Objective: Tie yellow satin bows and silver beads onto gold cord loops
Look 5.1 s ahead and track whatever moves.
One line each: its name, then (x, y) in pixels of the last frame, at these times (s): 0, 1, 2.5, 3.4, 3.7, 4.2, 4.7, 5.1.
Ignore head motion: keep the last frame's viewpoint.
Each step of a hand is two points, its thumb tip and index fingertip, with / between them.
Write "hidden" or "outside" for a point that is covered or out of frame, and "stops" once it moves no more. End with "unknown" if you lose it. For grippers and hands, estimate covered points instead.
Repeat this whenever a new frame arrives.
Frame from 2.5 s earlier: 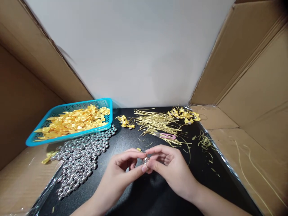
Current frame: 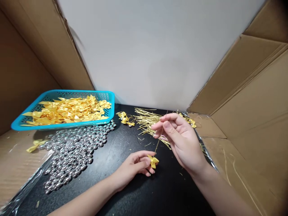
yellow satin bow: (153, 161) (147, 165) (144, 164) (149, 166) (148, 163) (149, 164) (151, 166) (151, 173)
silver bead: hidden (142, 165) (146, 167) (148, 171) (150, 171) hidden hidden hidden
gold cord: (158, 144) (161, 164) (152, 163) (157, 163) (151, 167) (152, 168) (157, 165) hidden
left hand: (154, 162)/(156, 156) (139, 175)/(147, 169) (147, 169)/(146, 163) (145, 165)/(145, 163) (145, 166)/(144, 168) (152, 166)/(150, 166) (152, 170)/(150, 168) (149, 171)/(147, 177)
right hand: (163, 120)/(162, 122) (175, 147)/(174, 150) (157, 168)/(155, 171) (164, 151)/(163, 153) (153, 166)/(154, 171) (152, 172)/(155, 177) (161, 164)/(162, 170) (155, 167)/(166, 170)

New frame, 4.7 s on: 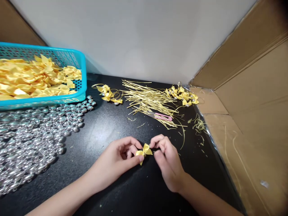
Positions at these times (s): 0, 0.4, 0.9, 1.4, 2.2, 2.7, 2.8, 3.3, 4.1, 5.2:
yellow satin bow: (144, 152) (145, 159) (144, 159) (143, 158) (142, 154) (143, 153) (142, 152) (147, 150) (144, 148) (145, 147)
gold cord: (152, 151) hidden hidden hidden hidden hidden hidden hidden (151, 158) (148, 154)
left hand: (146, 157)/(143, 153) (142, 158)/(140, 162) (138, 156)/(137, 163) (144, 159)/(144, 159) (146, 163)/(147, 158) (146, 154)/(146, 161) (146, 157)/(148, 160) (146, 152)/(149, 153) (144, 148)/(145, 152) (144, 149)/(140, 153)
right hand: (157, 149)/(158, 156) (150, 152)/(162, 155) (151, 154)/(166, 160) (148, 155)/(165, 157) (147, 155)/(163, 154) (145, 156)/(161, 155) (146, 155)/(162, 154) (140, 164)/(160, 156) (159, 147)/(162, 163) (150, 155)/(153, 163)

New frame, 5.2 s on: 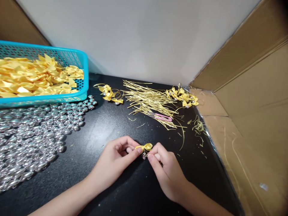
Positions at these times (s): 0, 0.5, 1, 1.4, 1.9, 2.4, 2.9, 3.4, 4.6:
left hand: (144, 149)/(140, 153) (141, 153)/(140, 159) (141, 153)/(140, 159) (141, 153)/(140, 159) (140, 155)/(141, 161) (136, 148)/(136, 153) (140, 153)/(139, 159) (139, 153)/(140, 158) (141, 156)/(144, 156)

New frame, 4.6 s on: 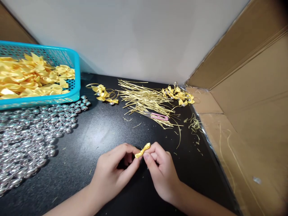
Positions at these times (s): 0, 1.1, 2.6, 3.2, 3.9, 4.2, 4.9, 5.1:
left hand: (137, 156)/(140, 157) (139, 150)/(142, 153) (138, 155)/(140, 158) (135, 154)/(138, 157) (135, 155)/(138, 159) (136, 155)/(138, 155) (137, 152)/(143, 151) (138, 152)/(140, 152)

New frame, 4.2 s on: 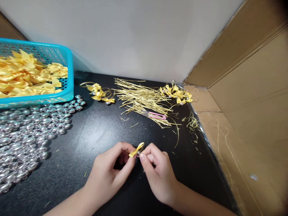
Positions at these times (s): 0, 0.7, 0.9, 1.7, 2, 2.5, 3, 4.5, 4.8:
gold cord: (140, 151) hidden hidden hidden hidden hidden hidden (141, 157) (141, 157)
left hand: (133, 155)/(135, 155) (134, 153)/(140, 151) (135, 153)/(137, 153) (132, 154)/(133, 158) (131, 155)/(134, 159) stops
right hand: (142, 156)/(143, 165) (141, 159)/(143, 168) (141, 158)/(143, 166) (141, 158)/(143, 167) (141, 158)/(144, 167) (141, 157)/(143, 166) (142, 157)/(142, 166) (143, 163)/(152, 176) (143, 163)/(153, 175)

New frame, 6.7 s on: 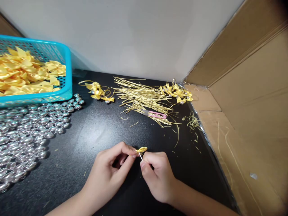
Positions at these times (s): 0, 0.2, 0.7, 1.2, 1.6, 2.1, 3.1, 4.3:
yellow satin bow: (140, 150) (140, 150) (141, 150) (141, 150) (141, 153) (143, 159) (138, 141) (136, 139)
silver bead: hidden hidden hidden hidden hidden (139, 153) (130, 159) (133, 143)
gold cord: (141, 157) (141, 157) (141, 157) (139, 156) (138, 152) (140, 152) (125, 150) (138, 129)
left hand: (134, 156)/(135, 160) (133, 156)/(134, 160) (132, 156)/(135, 162) (135, 153)/(134, 159) (136, 155)/(133, 162) (134, 161)/(136, 169) (127, 141)/(132, 147) (134, 141)/(139, 138)
right hand: (143, 163)/(154, 175) (142, 163)/(154, 174) (142, 164)/(152, 175) (138, 165)/(147, 174) (133, 163)/(146, 161) (145, 148)/(140, 152) unknown

